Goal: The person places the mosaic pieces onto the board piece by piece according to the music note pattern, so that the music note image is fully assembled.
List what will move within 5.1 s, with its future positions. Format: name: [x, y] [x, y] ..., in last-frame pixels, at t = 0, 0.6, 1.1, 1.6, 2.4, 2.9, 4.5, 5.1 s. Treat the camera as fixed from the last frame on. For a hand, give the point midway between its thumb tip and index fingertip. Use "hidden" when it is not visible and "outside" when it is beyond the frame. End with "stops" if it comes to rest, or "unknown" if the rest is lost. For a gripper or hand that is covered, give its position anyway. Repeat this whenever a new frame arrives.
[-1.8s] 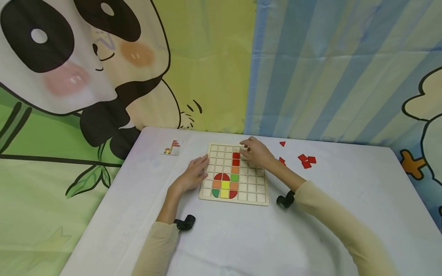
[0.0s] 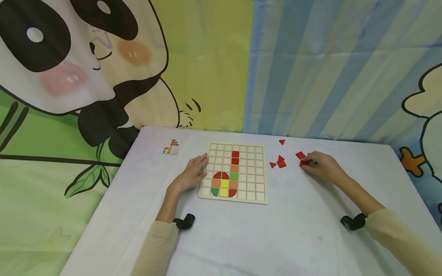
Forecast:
red square tile: [305, 163] [264, 147] [237, 148] stops
right hand: [302, 166] [262, 149] [234, 150] [232, 149] [232, 149] [261, 146] [310, 158] [303, 156]

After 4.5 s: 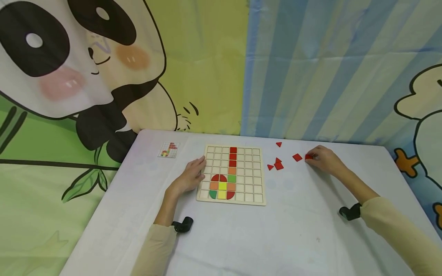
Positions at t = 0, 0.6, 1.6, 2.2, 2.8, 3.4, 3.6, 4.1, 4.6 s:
red square tile: [309, 157] [302, 154] [242, 156] stops
right hand: [306, 159] [299, 157] [239, 159] [237, 158] [236, 159] [252, 157] [276, 157] [297, 158] [296, 161]

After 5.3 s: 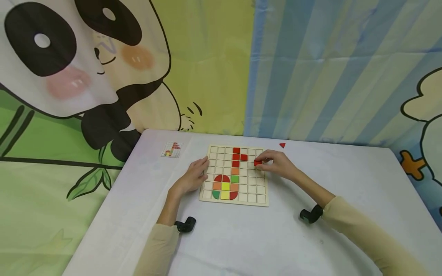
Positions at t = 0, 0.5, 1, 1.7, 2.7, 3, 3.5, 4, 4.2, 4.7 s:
red square tile: [258, 163] [246, 165] stops
red square tile: [283, 167] [283, 167] [283, 167] [283, 167] [282, 167] [281, 167] [283, 173] [264, 166] [256, 165] [251, 165]
right hand: [255, 165] [243, 168] [240, 168] [241, 167] [281, 172] [282, 175] [282, 178] [263, 169] [254, 167] [250, 166]

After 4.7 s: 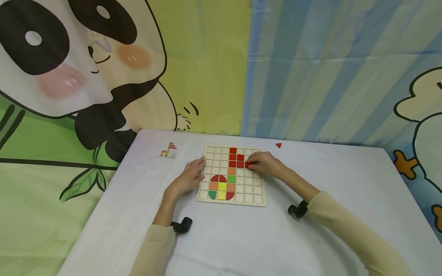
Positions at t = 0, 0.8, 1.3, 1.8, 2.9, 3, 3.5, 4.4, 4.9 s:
red triangle tile: [279, 145] [279, 145] [279, 145] [279, 144] [258, 143] [255, 144] [243, 146] [239, 151] [239, 150]
right hand: [246, 166] [245, 167] [255, 152] [277, 146] [258, 142] [255, 143] [242, 145] [237, 151] [237, 152]

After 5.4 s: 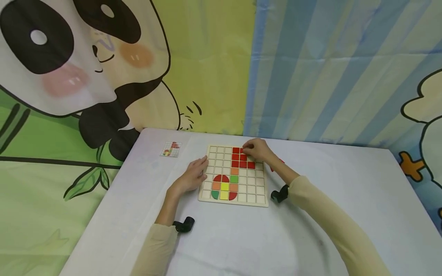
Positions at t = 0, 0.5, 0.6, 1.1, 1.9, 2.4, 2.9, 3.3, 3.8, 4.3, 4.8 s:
red triangle tile: [282, 161] [282, 161] [282, 161] [282, 161] [281, 162] [274, 157] [271, 155] [262, 155] [252, 158] stops
right hand: [242, 149] [266, 155] [273, 160] [284, 165] [278, 163] [271, 161] [268, 158] [260, 156] [250, 159] stops

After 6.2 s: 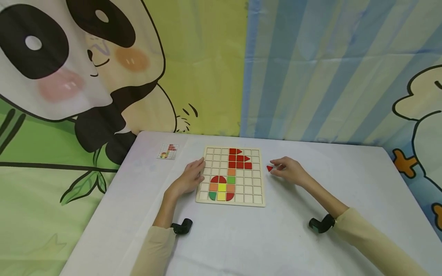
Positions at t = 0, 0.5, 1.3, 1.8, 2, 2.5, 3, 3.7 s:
red triangle tile: [269, 168] [266, 171] [268, 165] [259, 164] [257, 164] [255, 164] [255, 164] hidden
right hand: [270, 169] [269, 172] [265, 169] [256, 168] stops

